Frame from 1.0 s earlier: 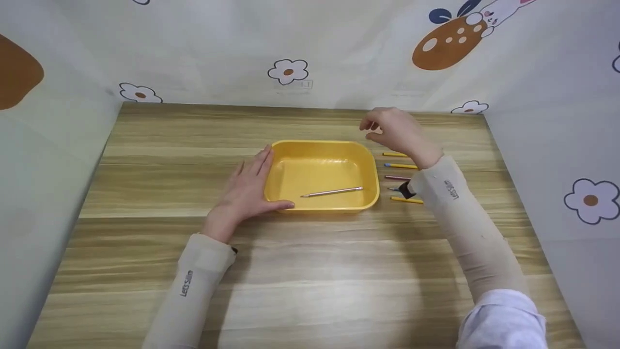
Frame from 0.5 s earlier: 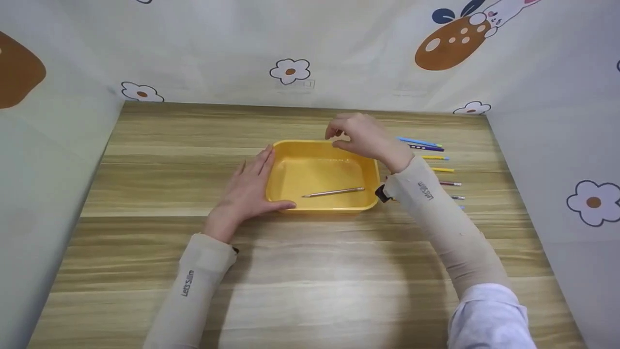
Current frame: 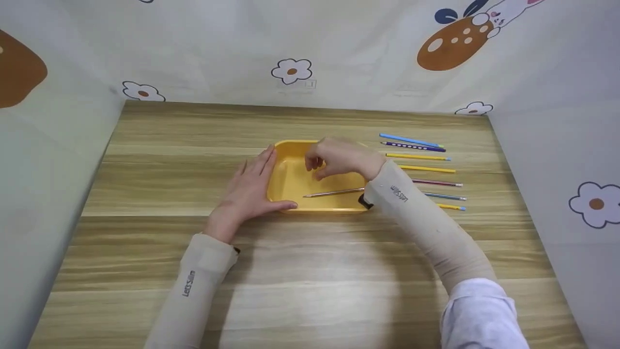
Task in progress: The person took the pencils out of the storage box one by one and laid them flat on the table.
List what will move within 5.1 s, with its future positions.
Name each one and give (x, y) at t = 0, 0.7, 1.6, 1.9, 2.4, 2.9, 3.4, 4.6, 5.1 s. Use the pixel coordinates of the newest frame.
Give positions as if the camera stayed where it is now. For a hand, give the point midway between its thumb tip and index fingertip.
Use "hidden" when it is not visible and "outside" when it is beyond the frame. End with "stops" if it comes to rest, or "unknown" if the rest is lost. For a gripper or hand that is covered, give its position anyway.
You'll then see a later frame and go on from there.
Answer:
metallic gold pencil: (334, 193) (334, 193) (331, 186) (327, 184) (328, 168) (339, 149) (371, 133) (411, 128) (407, 134)
right hand: (310, 177) (312, 185) (324, 187) (317, 184) (316, 171) (327, 151) (356, 135) (400, 129) (399, 134)

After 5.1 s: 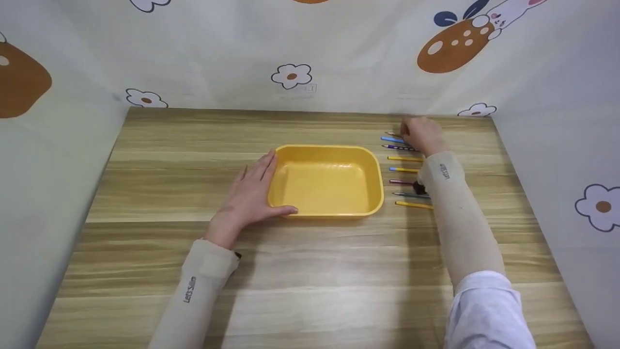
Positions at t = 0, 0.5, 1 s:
right hand: (401, 137) (409, 131) (416, 148)

